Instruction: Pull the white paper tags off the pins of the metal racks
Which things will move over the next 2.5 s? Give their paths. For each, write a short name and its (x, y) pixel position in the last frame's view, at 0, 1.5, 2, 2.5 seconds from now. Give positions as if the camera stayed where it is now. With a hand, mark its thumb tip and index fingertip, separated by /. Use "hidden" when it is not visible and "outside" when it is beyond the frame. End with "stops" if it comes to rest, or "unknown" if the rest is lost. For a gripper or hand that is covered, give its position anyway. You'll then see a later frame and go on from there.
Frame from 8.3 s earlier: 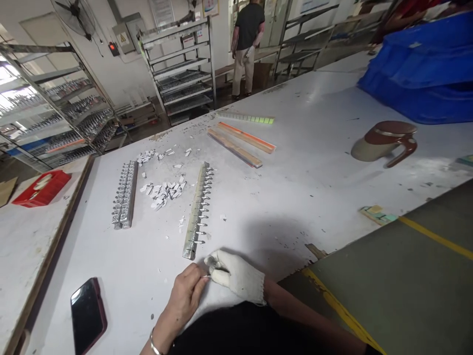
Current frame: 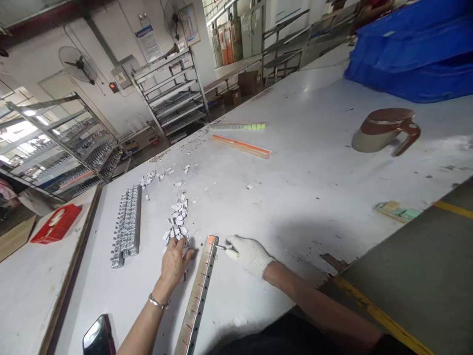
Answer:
long rack strip with orange tip: (198, 296) (198, 296) (198, 310) (199, 310)
left hand: (192, 249)/(189, 243) (219, 282)/(224, 282) (212, 272)/(208, 267) (213, 269)/(207, 268)
right hand: (228, 250)/(226, 245) (229, 284)/(236, 298) unknown

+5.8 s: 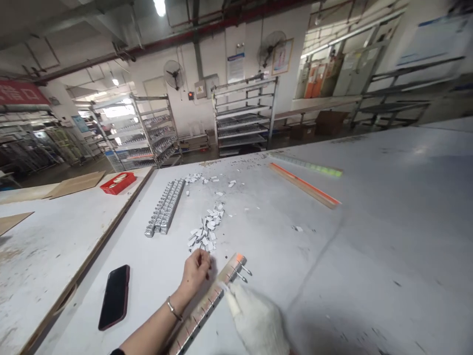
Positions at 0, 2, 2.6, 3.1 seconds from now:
long rack strip with orange tip: (207, 306) (207, 298) (214, 289) (214, 289)
left hand: (215, 259)/(212, 262) (218, 267)/(217, 265) (196, 250)/(202, 251) (222, 286)/(217, 290)
right hand: (229, 288)/(227, 293) (236, 272)/(237, 275) (240, 279)/(236, 267) (232, 294)/(227, 299)

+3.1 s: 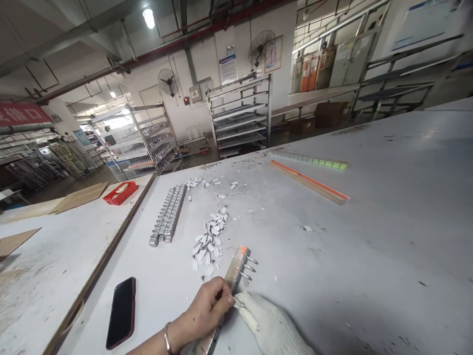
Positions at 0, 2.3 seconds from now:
long rack strip with orange tip: (224, 301) (222, 311)
left hand: (231, 298)/(225, 302) (237, 298)/(236, 277)
right hand: (242, 306)/(238, 311) (253, 298)/(255, 302)

